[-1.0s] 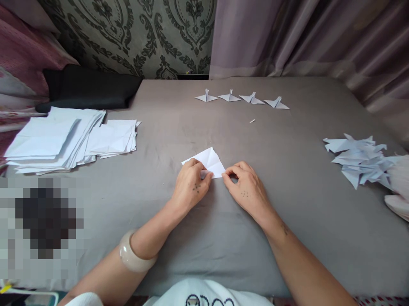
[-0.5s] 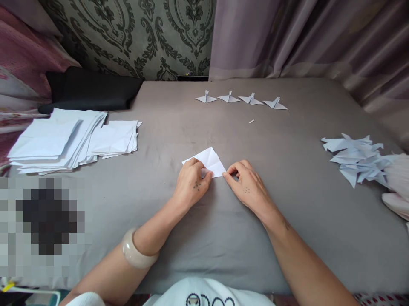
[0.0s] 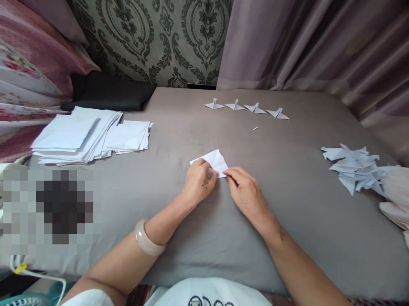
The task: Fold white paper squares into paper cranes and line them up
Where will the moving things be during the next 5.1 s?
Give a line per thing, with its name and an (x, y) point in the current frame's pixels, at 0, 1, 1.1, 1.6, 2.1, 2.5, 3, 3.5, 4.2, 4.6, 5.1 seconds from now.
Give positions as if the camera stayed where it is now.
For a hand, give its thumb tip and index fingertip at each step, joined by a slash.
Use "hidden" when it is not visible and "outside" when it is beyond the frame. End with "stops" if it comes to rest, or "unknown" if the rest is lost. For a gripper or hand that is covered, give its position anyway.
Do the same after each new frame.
partly folded white paper square: (213, 164) (213, 163) (213, 163) (214, 165) (216, 165) (237, 158) (236, 161) (233, 159) (230, 158) stops
left hand: (215, 173)/(211, 177) (212, 171)/(208, 177) (211, 171)/(208, 177) (211, 171)/(209, 178) (216, 176)/(218, 175) (213, 173)/(219, 168) (216, 174)/(217, 173) (217, 171)/(216, 173) (216, 168)/(214, 172) (213, 167)/(213, 168) (214, 175)/(221, 179)
right hand: (232, 177)/(223, 175) (228, 185)/(217, 174) (228, 185)/(216, 173) (232, 186)/(221, 176) (228, 179)/(226, 166) (234, 176)/(225, 171) (231, 178)/(227, 174) (231, 168)/(230, 175) (233, 167)/(231, 170) stops

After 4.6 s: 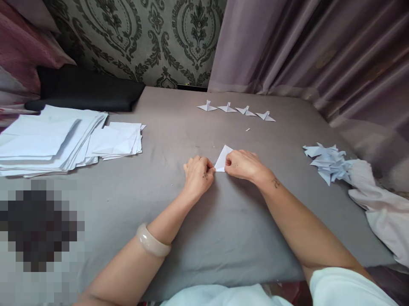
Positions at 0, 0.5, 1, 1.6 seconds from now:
left hand: (212, 169)/(212, 169) (215, 176)/(221, 179) (218, 180)/(226, 173) (215, 181)/(228, 171)
right hand: (232, 168)/(229, 170) (231, 169)/(227, 168) (249, 169)/(246, 167) (236, 178)/(230, 168)

